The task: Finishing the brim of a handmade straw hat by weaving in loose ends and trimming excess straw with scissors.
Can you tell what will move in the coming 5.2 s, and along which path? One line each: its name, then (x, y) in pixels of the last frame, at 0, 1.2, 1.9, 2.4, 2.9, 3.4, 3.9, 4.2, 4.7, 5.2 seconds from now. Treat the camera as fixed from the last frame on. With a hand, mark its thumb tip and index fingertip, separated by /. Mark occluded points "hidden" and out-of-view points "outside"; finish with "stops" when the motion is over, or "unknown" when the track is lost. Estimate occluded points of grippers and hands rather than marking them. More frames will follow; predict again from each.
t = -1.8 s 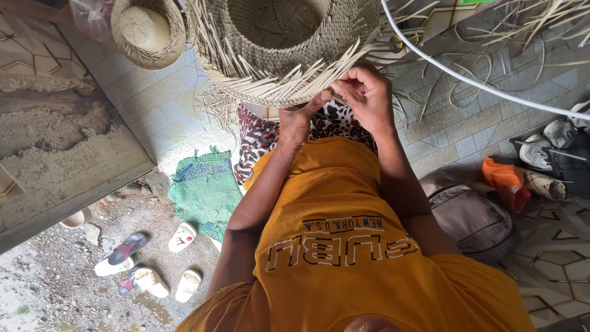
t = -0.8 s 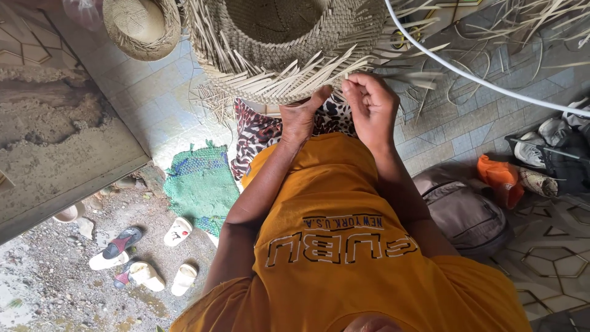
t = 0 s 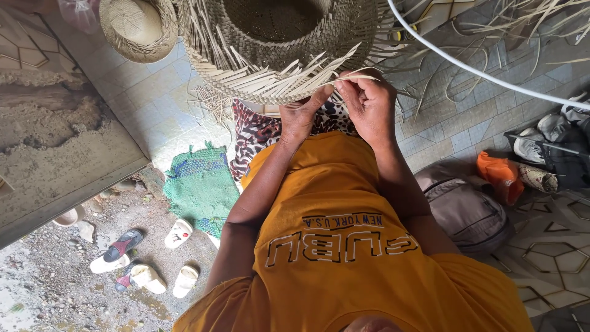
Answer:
left hand: (337, 82)/(330, 99) (327, 94)/(320, 77) (326, 91)/(326, 86) (325, 91)/(319, 113) (322, 92)/(325, 87) (326, 89)/(313, 75) (329, 78)/(313, 111) (331, 78)/(313, 116) (335, 75)/(323, 100) (323, 90)/(320, 77)
right hand: (340, 79)/(340, 81) (341, 91)/(341, 99) (348, 77)/(351, 60) (381, 45)/(367, 38) (347, 86)/(351, 84) (341, 109)/(342, 104) (339, 91)/(338, 97) (339, 91)/(337, 96) (338, 84)/(334, 89) (335, 81)/(338, 72)

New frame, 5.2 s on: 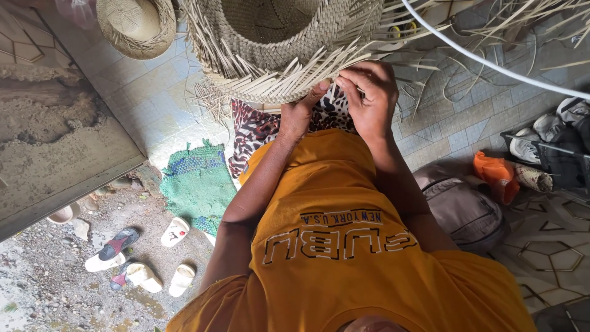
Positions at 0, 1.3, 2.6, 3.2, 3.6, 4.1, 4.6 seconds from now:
left hand: (325, 88)/(322, 75) (329, 94)/(323, 78) (330, 67)/(324, 83) (318, 86)/(312, 71) (336, 69)/(326, 101) (323, 84)/(317, 68) (325, 73)/(329, 77)
right hand: (338, 79)/(342, 70) (336, 80)/(344, 73) (336, 78)/(329, 68) (336, 79)/(329, 74) (337, 78)/(331, 74) (335, 98)/(335, 91) (338, 90)/(332, 86)

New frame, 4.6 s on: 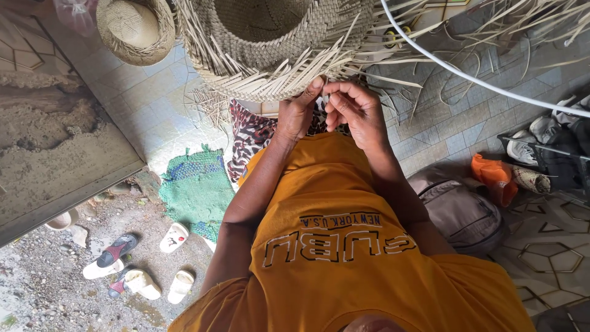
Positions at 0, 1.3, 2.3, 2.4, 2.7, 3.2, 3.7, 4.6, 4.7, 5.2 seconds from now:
left hand: (319, 78)/(324, 82) (327, 89)/(328, 80) (316, 93)/(315, 79) (314, 91)/(315, 81) (317, 93)/(317, 83) (312, 95)/(315, 87) (307, 96)/(312, 92) (308, 82)/(310, 88) (308, 81)/(309, 85) (314, 82)/(310, 77)
right hand: (333, 95)/(327, 90) (338, 83)/(339, 89) (343, 77)/(348, 65) (330, 84)/(332, 70) (327, 83)/(335, 84) (357, 40)/(356, 34) (355, 39)/(354, 30) (350, 88)/(349, 80) (342, 88)/(338, 83) (325, 100)/(326, 98)

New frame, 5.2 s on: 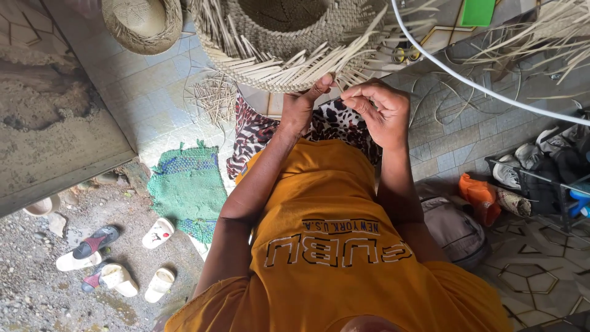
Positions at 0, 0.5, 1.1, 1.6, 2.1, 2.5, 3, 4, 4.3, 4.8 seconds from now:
left hand: (330, 81)/(326, 75) (335, 78)/(332, 72) (334, 78)/(336, 71) (339, 73)/(341, 73) (347, 65)/(344, 91) (355, 66)/(343, 96) (333, 83)/(328, 72) (332, 91)/(331, 81) (329, 92)/(325, 76) (331, 87)/(336, 86)
right hand: (343, 99)/(344, 97) (352, 90)/(349, 92) (350, 89)/(347, 94) (348, 84)/(344, 86) (352, 80)/(348, 81) (353, 78)/(350, 80) (348, 73)/(347, 70) (351, 85)/(350, 85) (365, 76)/(364, 67) (346, 74)/(354, 77)

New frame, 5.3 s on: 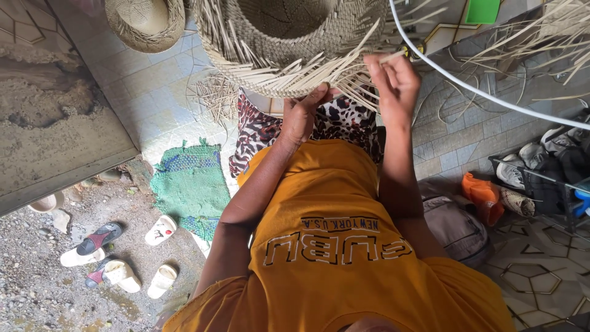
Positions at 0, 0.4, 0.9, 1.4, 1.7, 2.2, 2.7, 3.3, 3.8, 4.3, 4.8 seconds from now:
left hand: (320, 91)/(327, 87) (337, 81)/(332, 93) (334, 76)/(328, 81) (327, 95)/(317, 75) (328, 96)/(322, 80) (345, 81)/(324, 112) (327, 90)/(328, 87) (343, 82)/(332, 108) (329, 94)/(334, 86) (334, 96)/(335, 84) (333, 96)/(337, 99)
right hand: (371, 64)/(371, 60) (326, 121)/(328, 116) (341, 84)/(342, 84) (338, 81)/(342, 79) (338, 82)/(343, 80) (349, 83)/(349, 83) (342, 92)/(339, 99) (345, 90)/(341, 97) (348, 84)/(342, 90) (350, 81)/(356, 79) (398, 22)/(398, 22)

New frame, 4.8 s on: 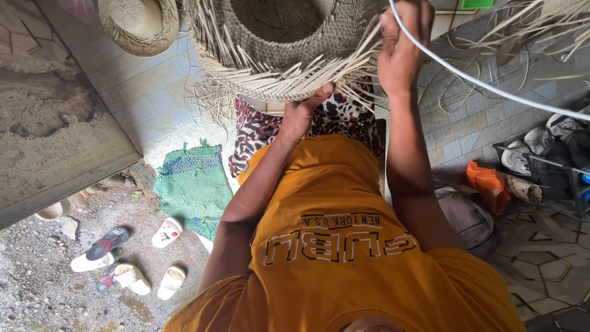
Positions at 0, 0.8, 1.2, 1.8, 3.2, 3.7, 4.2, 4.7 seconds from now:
left hand: (326, 92)/(331, 94) (330, 82)/(318, 70) (325, 85)/(325, 75) (326, 85)/(329, 79) (330, 90)/(328, 79) (323, 92)/(326, 88) (323, 89)/(322, 82) (342, 64)/(324, 94)
right hand: (387, 11)/(387, 11) (336, 92)/(339, 89) (339, 84)/(341, 84) (339, 84)/(341, 83) (364, 66)/(364, 70) (343, 78)/(351, 74) (340, 83)/(339, 84) (335, 85)/(336, 87)

